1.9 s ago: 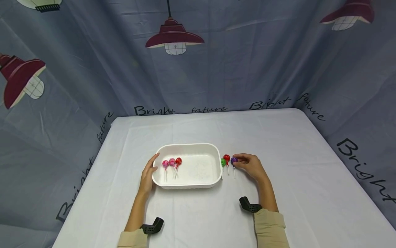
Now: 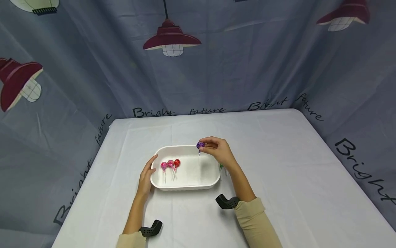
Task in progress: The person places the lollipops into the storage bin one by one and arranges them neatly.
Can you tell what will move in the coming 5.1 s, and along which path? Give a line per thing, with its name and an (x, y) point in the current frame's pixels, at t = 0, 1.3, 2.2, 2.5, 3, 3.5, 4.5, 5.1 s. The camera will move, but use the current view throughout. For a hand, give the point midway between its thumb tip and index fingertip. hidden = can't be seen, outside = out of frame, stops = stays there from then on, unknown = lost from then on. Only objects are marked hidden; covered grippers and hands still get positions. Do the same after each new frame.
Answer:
purple lollipop: (200, 147) (183, 159) (183, 165) stops
right hand: (205, 146) (187, 157) (188, 164) (188, 164) (188, 164) (189, 162) (225, 142) (230, 153)

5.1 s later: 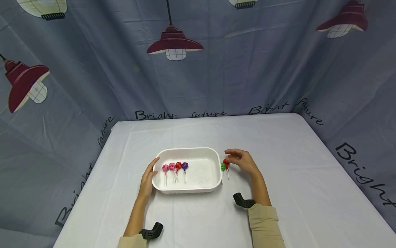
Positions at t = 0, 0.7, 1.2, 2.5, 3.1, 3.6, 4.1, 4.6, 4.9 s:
red lollipop: (226, 164) (227, 163) (228, 163) (210, 150) (195, 159) (192, 164) stops
right hand: (231, 156) (230, 161) (231, 161) (214, 149) (198, 158) (194, 163) stops

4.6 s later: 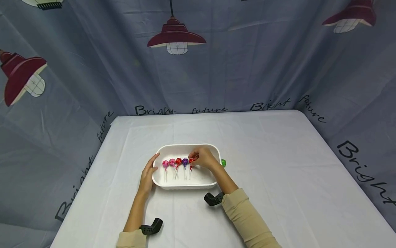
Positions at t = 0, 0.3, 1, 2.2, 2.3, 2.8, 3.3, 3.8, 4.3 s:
right hand: (195, 162) (195, 162) (195, 158) (226, 143) (228, 145) (227, 156) (226, 161) (226, 163) (230, 161)

